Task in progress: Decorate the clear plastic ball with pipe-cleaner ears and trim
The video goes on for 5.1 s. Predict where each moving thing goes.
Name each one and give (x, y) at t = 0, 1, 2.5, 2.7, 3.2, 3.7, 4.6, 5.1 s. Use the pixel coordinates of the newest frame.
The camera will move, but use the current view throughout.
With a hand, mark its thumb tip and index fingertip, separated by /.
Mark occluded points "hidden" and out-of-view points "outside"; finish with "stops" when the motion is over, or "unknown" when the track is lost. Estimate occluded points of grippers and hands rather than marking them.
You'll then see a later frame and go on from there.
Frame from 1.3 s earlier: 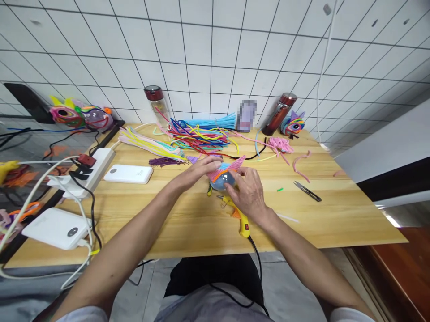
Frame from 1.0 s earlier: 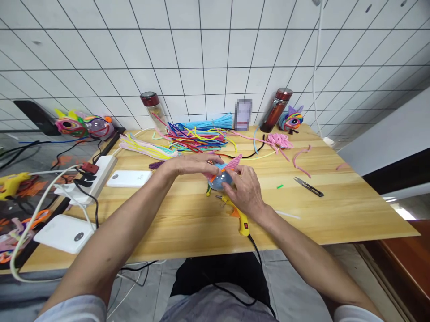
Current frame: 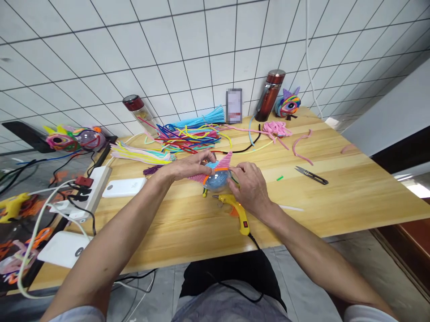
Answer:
clear plastic ball with blue wrap, pink ears and orange trim: (216, 175) (217, 176) (213, 157) (216, 150) (204, 146) (207, 151) (207, 160) (207, 161)
left hand: (212, 173)/(214, 165) (223, 168)/(217, 163) (212, 175)/(210, 149) (212, 171)/(210, 139) (201, 157)/(195, 141) (210, 164)/(191, 141) (197, 163)/(191, 147) (198, 164)/(193, 147)
right hand: (230, 178)/(227, 169) (224, 180)/(227, 174) (219, 173)/(230, 152) (219, 169)/(235, 147) (219, 167)/(222, 157) (223, 163)/(227, 155) (222, 175)/(225, 159) (222, 173)/(225, 159)

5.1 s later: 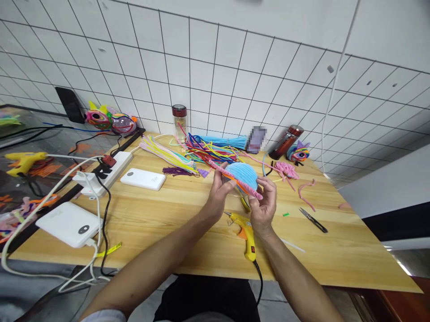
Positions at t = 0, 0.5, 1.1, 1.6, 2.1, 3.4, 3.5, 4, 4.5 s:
left hand: (234, 179)/(227, 163) (230, 176)/(227, 165) (236, 179)/(229, 169) (236, 179)/(229, 170) (244, 185)/(231, 174) (233, 177)/(229, 167) (232, 177)/(229, 168) (234, 180)/(229, 173) (234, 179)/(229, 173)
right hand: (250, 193)/(256, 182) (249, 194)/(255, 183) (249, 192)/(255, 182) (248, 191)/(252, 180) (248, 191)/(252, 181) (255, 187)/(256, 179) (255, 187)/(256, 183) (258, 188)/(258, 187) (259, 186)/(257, 185)

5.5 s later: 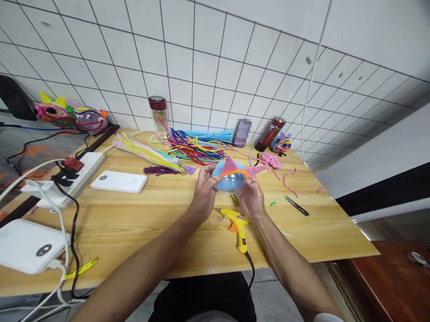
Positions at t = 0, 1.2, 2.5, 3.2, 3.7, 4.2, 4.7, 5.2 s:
clear plastic ball with blue wrap, pink ears and orange trim: (229, 175) (227, 175) (225, 173) (224, 174) (220, 172) (220, 173) (221, 175) (218, 168)
left hand: (219, 176)/(215, 169) (214, 171)/(218, 169) (222, 177)/(214, 167) (220, 178)/(213, 168) (216, 173)/(210, 167) (211, 168)/(215, 166) (213, 170)/(216, 167) (208, 165)/(212, 162)
right hand: (245, 178)/(244, 176) (242, 178)/(238, 170) (235, 183)/(231, 178) (233, 182)/(235, 183) (243, 177)/(248, 181) (269, 169)/(265, 166) (293, 184)/(290, 186) (282, 175)/(286, 185)

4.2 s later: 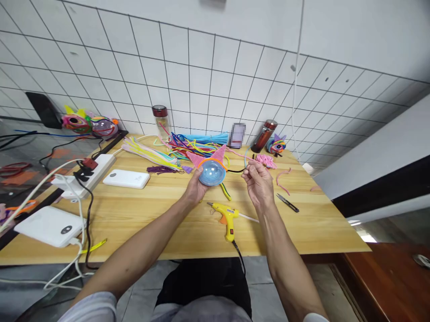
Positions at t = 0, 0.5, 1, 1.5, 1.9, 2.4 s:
clear plastic ball with blue wrap, pink ears and orange trim: (212, 171) (212, 172) (208, 166) (212, 170) (221, 173) (225, 187)
left hand: (203, 166)/(208, 165) (204, 168)/(208, 166) (199, 163)/(205, 161) (198, 159)/(213, 162) (208, 167)/(218, 168) (197, 180)/(200, 155)
right hand: (250, 166)/(249, 164) (271, 178)/(272, 182) (261, 170)/(267, 180) (212, 181)/(229, 162) (216, 188)/(231, 163) (223, 207)/(228, 171)

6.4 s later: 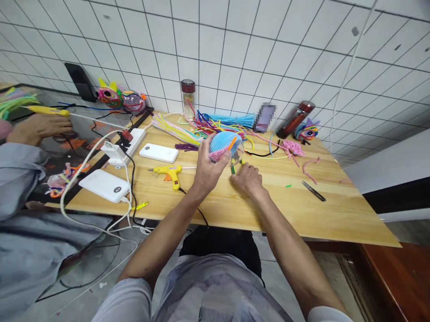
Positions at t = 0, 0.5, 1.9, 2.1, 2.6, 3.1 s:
clear plastic ball with blue wrap, pink ears and orange trim: (224, 147) (231, 156) (238, 160) (238, 158) (235, 157) (227, 147)
pliers with yellow-green handles: (236, 163) (255, 168) (255, 168) (255, 168) (255, 168) (245, 171)
left hand: (229, 151)/(218, 134) (235, 168)/(225, 138) (237, 169)/(234, 146) (236, 167)/(233, 145) (234, 167)/(230, 144) (230, 157)/(219, 133)
right hand: (234, 175)/(245, 167) (252, 160)/(252, 149) (250, 170)/(246, 173) (249, 173)/(244, 174) (250, 173)/(255, 166) (242, 181)/(251, 170)

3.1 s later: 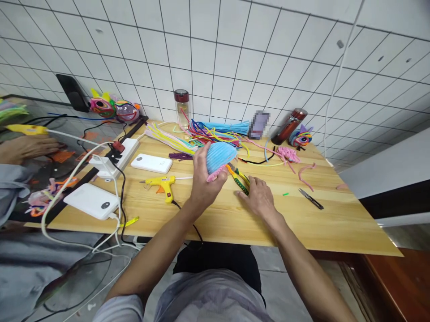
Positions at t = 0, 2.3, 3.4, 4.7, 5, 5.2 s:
clear plastic ball with blue wrap, pink ears and orange trim: (220, 158) (243, 166) (243, 167) hidden (240, 167) (241, 167)
pliers with yellow-green handles: (241, 181) (270, 179) (263, 178) (261, 175) stops
left hand: (224, 168)/(212, 144) (248, 175)/(237, 152) (250, 180)/(235, 154) unknown
right hand: (238, 190)/(248, 178) (277, 192)/(288, 170) (270, 192)/(279, 169) (270, 184)/(268, 175) (267, 183)/(265, 175) (266, 185)/(264, 175)

